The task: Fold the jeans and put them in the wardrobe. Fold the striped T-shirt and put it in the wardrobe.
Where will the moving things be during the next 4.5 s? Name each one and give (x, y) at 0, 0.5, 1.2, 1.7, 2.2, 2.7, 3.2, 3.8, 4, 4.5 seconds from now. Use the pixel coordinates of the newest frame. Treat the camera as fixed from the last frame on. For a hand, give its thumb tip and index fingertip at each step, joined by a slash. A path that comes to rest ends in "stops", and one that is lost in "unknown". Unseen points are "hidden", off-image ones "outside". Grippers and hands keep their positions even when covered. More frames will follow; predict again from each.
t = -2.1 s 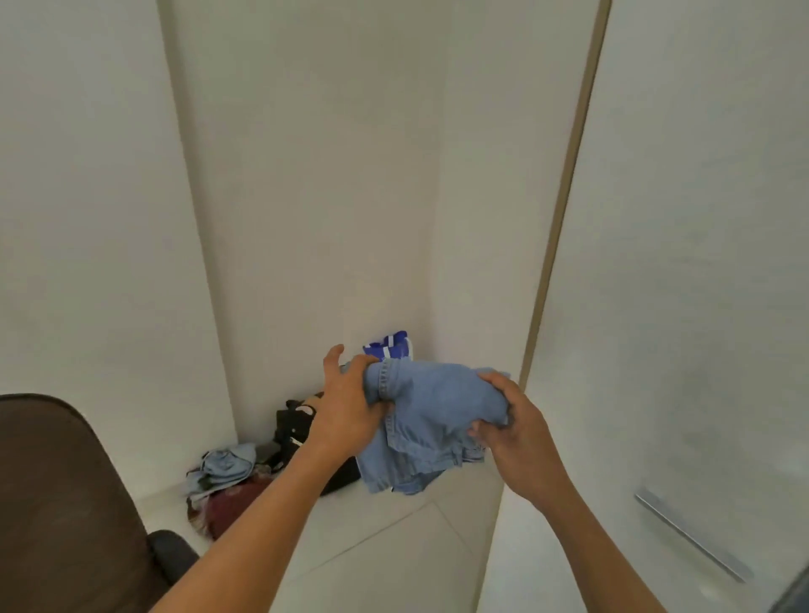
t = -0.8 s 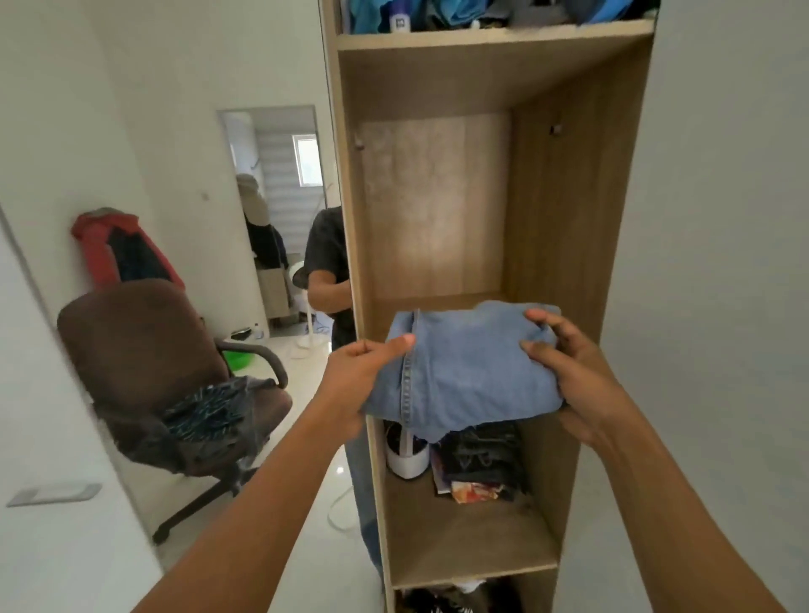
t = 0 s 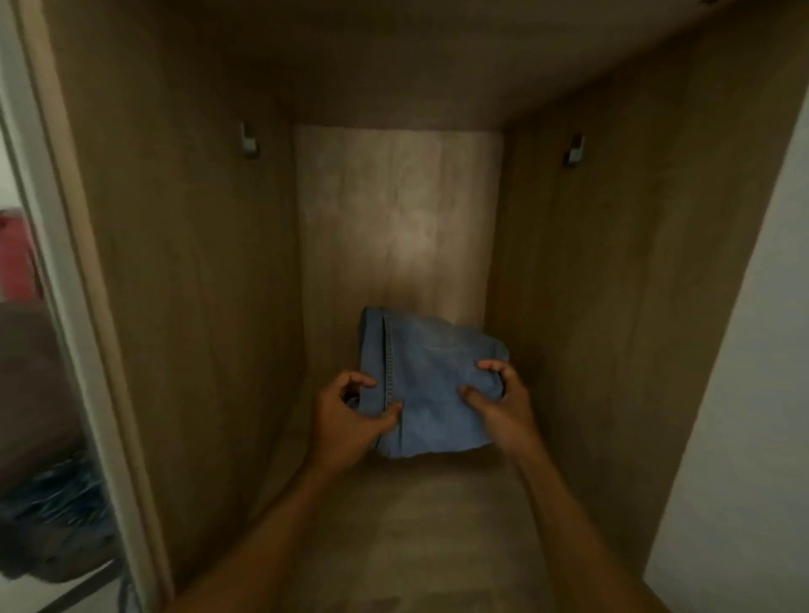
light blue jeans: (430, 384) (406, 378) (397, 370) (395, 371) (399, 380) (399, 380) hidden hidden hidden hidden
left hand: (397, 411)/(377, 388) (383, 380)/(365, 366) (390, 412)/(376, 380) (384, 434)/(382, 403) (383, 483)/(369, 456) outside unknown
right hand: (459, 386)/(473, 365) (439, 371)/(448, 346) (424, 415)/(429, 385) (421, 422)/(420, 395) (426, 467)/(418, 447) outside unknown

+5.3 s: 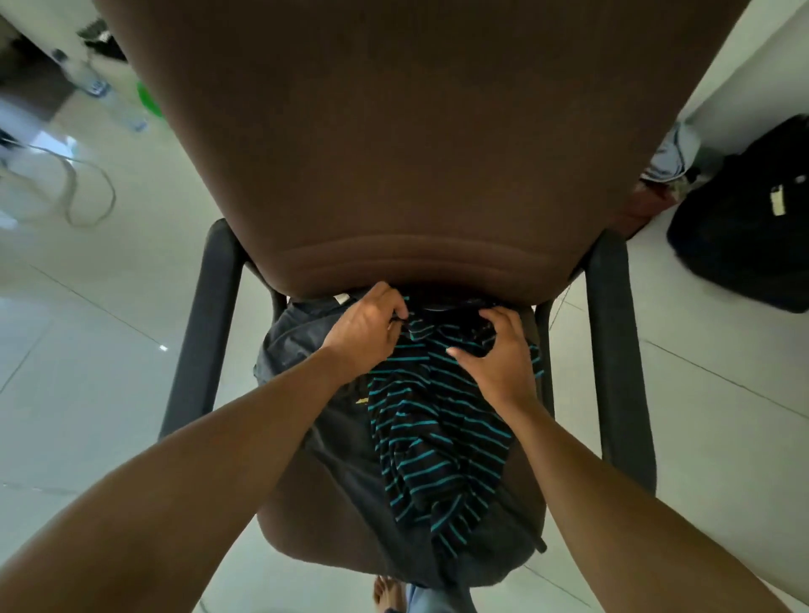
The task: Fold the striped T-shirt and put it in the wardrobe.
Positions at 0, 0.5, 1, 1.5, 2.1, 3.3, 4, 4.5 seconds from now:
black and teal striped T-shirt: (432, 417) (425, 514) hidden hidden hidden hidden hidden hidden
left hand: (391, 322)/(398, 315) (328, 284)/(354, 279) unknown
right hand: (451, 345)/(478, 311) (600, 375)/(603, 357) unknown

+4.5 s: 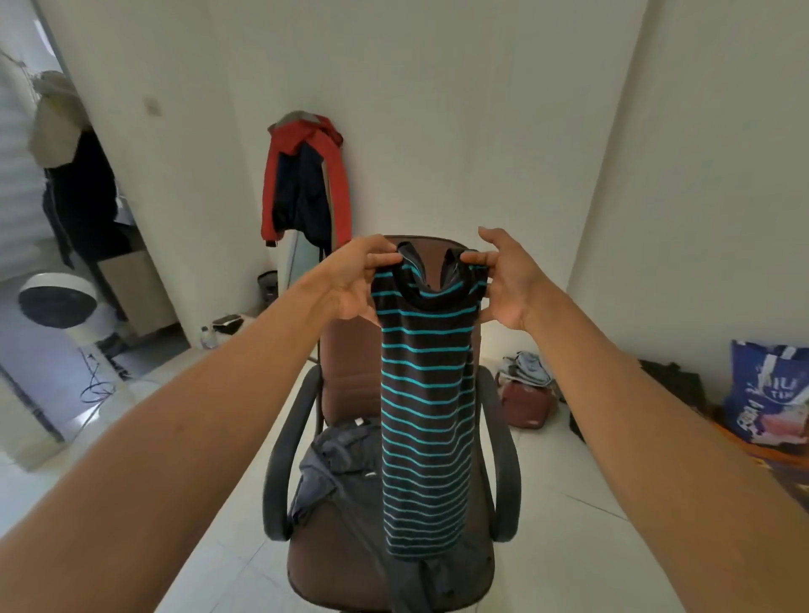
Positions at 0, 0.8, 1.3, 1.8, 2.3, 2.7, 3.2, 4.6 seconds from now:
black and teal striped T-shirt: (427, 404) (399, 343) (398, 438) (394, 541) (395, 518) (400, 518) (404, 519) (406, 530)
left hand: (397, 253)/(407, 264) (377, 282)/(382, 289) (374, 386)/(383, 396) (372, 557)/(376, 569) (366, 519)/(372, 514) (371, 487)/(376, 474) (372, 487)/(378, 467) (376, 559)/(361, 555)
right hand: (478, 235)/(461, 262) (441, 278)/(435, 293) (431, 387)/(429, 404) (424, 550)/(421, 582) (429, 507)/(424, 515) (429, 487)/(439, 468) (440, 484)/(451, 469) (431, 556)/(446, 561)

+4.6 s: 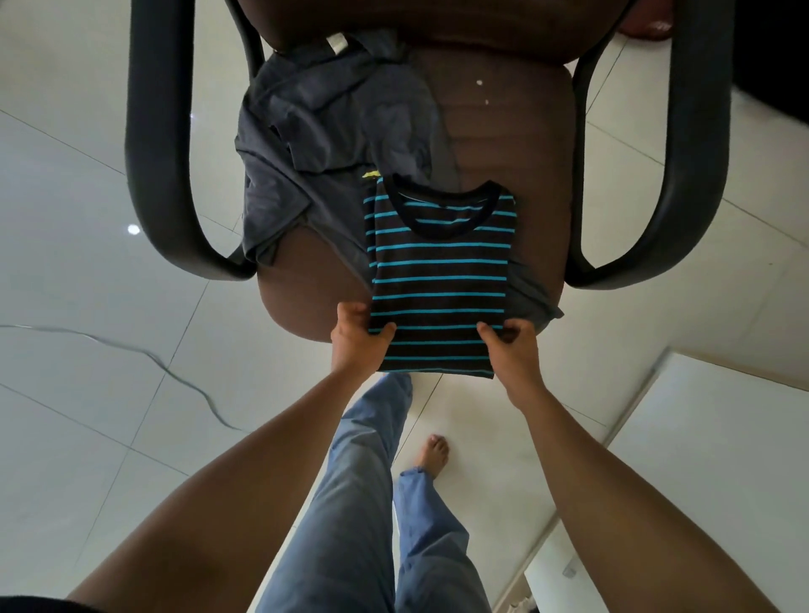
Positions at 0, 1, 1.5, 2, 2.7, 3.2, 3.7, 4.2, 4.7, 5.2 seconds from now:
black and teal striped T-shirt: (439, 281) (438, 282) (442, 299) (577, 589) outside hidden hidden outside hidden hidden
left hand: (393, 321)/(369, 309) (395, 327)/(385, 261) (406, 319)/(407, 282) (559, 586)/(580, 491) outside unknown
right hand: (478, 324)/(497, 323) (467, 319)/(503, 276) (476, 321)/(483, 283) outside/(643, 589) outside unknown

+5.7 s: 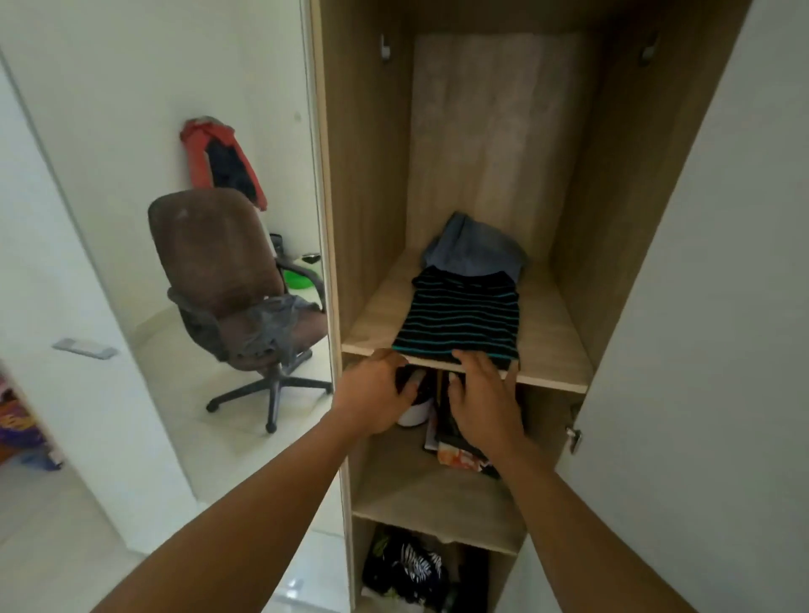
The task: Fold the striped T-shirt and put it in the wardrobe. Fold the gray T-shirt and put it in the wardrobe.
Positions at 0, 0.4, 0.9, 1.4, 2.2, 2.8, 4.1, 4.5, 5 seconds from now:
left hand: (420, 380)/(409, 368) (125, 539)/(96, 509) outside unknown
right hand: (456, 373)/(453, 353) (211, 493)/(217, 469) outside unknown

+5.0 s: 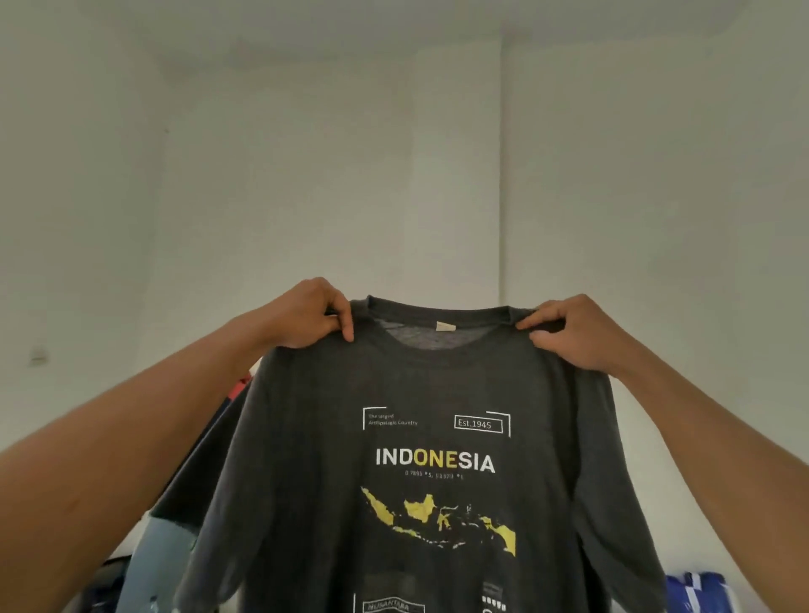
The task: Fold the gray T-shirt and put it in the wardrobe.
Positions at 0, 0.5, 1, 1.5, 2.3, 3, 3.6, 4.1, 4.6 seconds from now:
gray Indonesia print T-shirt: (430, 480) (433, 461) (425, 478) (432, 455) (423, 494) outside outside outside outside
left hand: (336, 321)/(350, 339) (333, 303)/(358, 319) (358, 334)/(353, 342) (385, 320)/(373, 308) (372, 357)/(373, 331) (351, 547)/(358, 518) outside outside outside
right hand: (532, 338)/(515, 331) (525, 324)/(517, 314) (495, 345)/(519, 366) (508, 304)/(515, 335) (454, 363)/(468, 346) (406, 560)/(404, 532) outside outside outside

